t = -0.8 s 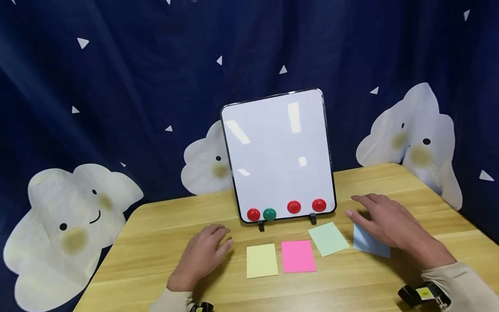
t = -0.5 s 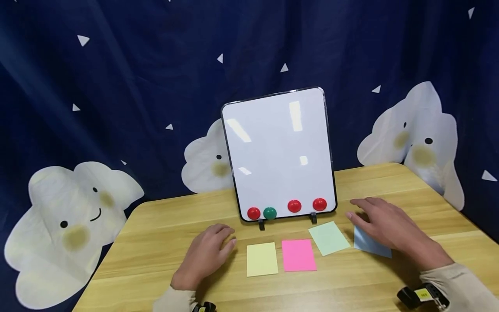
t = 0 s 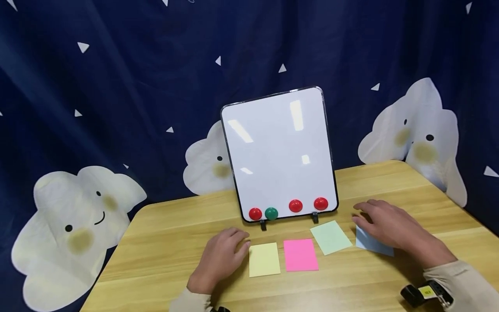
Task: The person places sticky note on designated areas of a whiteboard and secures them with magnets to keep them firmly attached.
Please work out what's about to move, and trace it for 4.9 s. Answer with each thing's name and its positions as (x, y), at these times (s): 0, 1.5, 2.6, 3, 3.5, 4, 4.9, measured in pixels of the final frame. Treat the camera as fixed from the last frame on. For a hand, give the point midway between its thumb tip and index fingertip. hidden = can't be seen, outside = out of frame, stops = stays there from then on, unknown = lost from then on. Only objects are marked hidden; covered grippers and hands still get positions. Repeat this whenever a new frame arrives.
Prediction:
blue sticky note pad: (371, 243) (371, 243) (365, 234) (361, 226) (344, 235) (332, 238) (315, 233)
left hand: (248, 241) (296, 241) (295, 240) (301, 243) (308, 245) (319, 248) (311, 240)
right hand: (353, 214) (361, 231) (355, 218) (354, 209) (338, 216) (330, 218) (311, 230)

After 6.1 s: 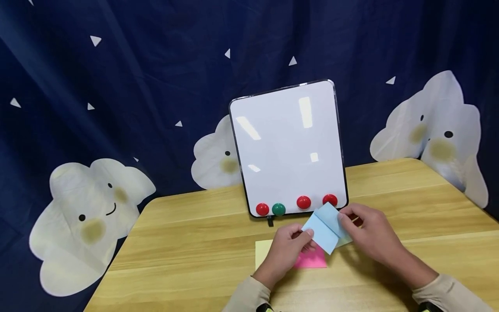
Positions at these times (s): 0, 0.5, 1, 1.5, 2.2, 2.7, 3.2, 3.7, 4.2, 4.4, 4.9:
single blue sticky note: (333, 219) (338, 217) (340, 217) (341, 216) (342, 215) (342, 213) (344, 210) (345, 208) (347, 205) (349, 204) (356, 200)
left hand: (313, 235) (313, 236) (313, 238) (315, 240) (315, 242) (312, 246) stops
right hand: (340, 218) (346, 213) (348, 212) (350, 210) (351, 208) (352, 207) (357, 204) (360, 204) (364, 202) (364, 201) (371, 196)

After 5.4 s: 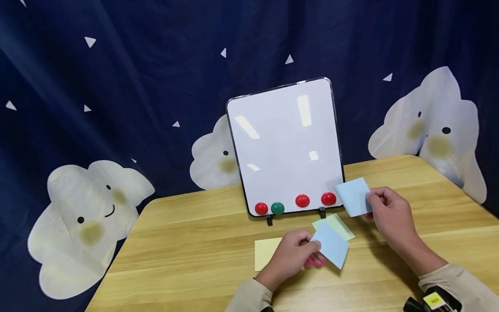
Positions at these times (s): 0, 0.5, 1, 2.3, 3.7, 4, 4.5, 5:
blue sticky note pad: (331, 244) (337, 252) (341, 254) (340, 260) stops
single blue sticky note: (354, 197) (350, 198) (340, 202) (322, 219) (314, 223) (314, 223) (310, 222) (306, 221)
left hand: (320, 249) (326, 256) (322, 258) (301, 224) (301, 226) (301, 226) (297, 226) (294, 224)
right hand: (368, 193) (363, 197) (352, 202) (331, 221) (333, 225) (336, 216) (330, 200) (328, 199)

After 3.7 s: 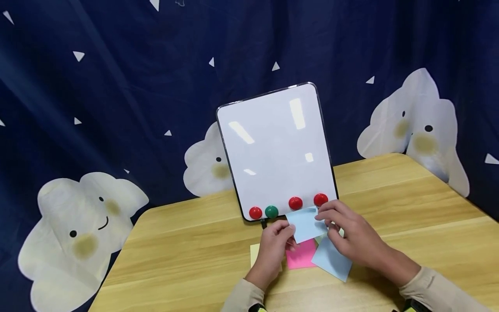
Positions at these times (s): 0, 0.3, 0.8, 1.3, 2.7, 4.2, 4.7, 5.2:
single blue sticky note: (306, 224) (307, 224) (303, 224) (299, 222) (299, 222) (295, 219) stops
round red magnet: (320, 200) (320, 200) (320, 201) (320, 200) (322, 202) (316, 200) (313, 200) (307, 206)
left hand: (295, 227) (295, 228) (291, 227) (288, 226) (288, 226) (284, 223) stops
right hand: (325, 225) (327, 216) (322, 201) (320, 200) (323, 205) (319, 200) (315, 198) (308, 206)

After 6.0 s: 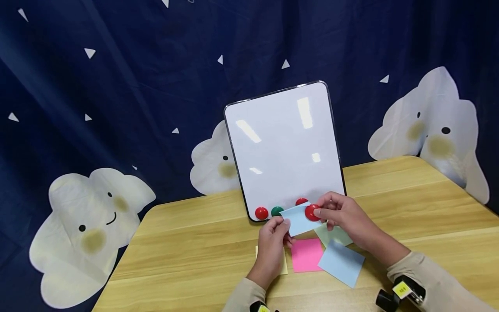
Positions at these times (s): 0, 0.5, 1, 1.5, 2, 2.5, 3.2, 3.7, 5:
single blue sticky note: (301, 219) (303, 221) (305, 222) (306, 223) (312, 215) (320, 202) (319, 181) (321, 177) (323, 175)
round red magnet: (313, 212) (310, 216) (308, 219) (310, 218) (314, 211) (323, 199) (324, 178) (327, 174) (330, 171)
left hand: (289, 223) (291, 223) (292, 224) (294, 224) (298, 225) (298, 226) (298, 227) (300, 227) (302, 229)
right hand: (315, 211) (312, 211) (310, 217) (311, 216) (317, 210) (326, 198) (328, 176) (333, 171) (338, 169)

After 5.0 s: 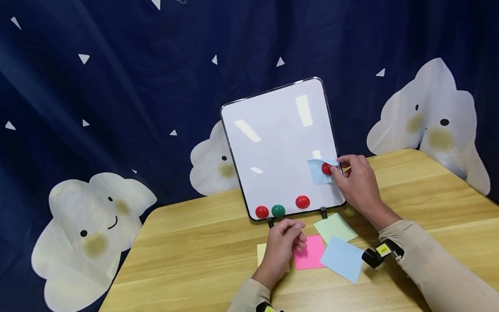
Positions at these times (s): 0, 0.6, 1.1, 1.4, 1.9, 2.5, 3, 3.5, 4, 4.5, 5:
green sticky note pad: (335, 228) (335, 228) (335, 228) (335, 228) (335, 228) (335, 228) (335, 228) (320, 229) (322, 232) (324, 232) (332, 241)
right hand: (336, 166) (339, 163) (340, 164) (340, 164) (341, 171) (322, 195) (323, 219) (322, 235) (324, 236) (325, 237) (329, 229)

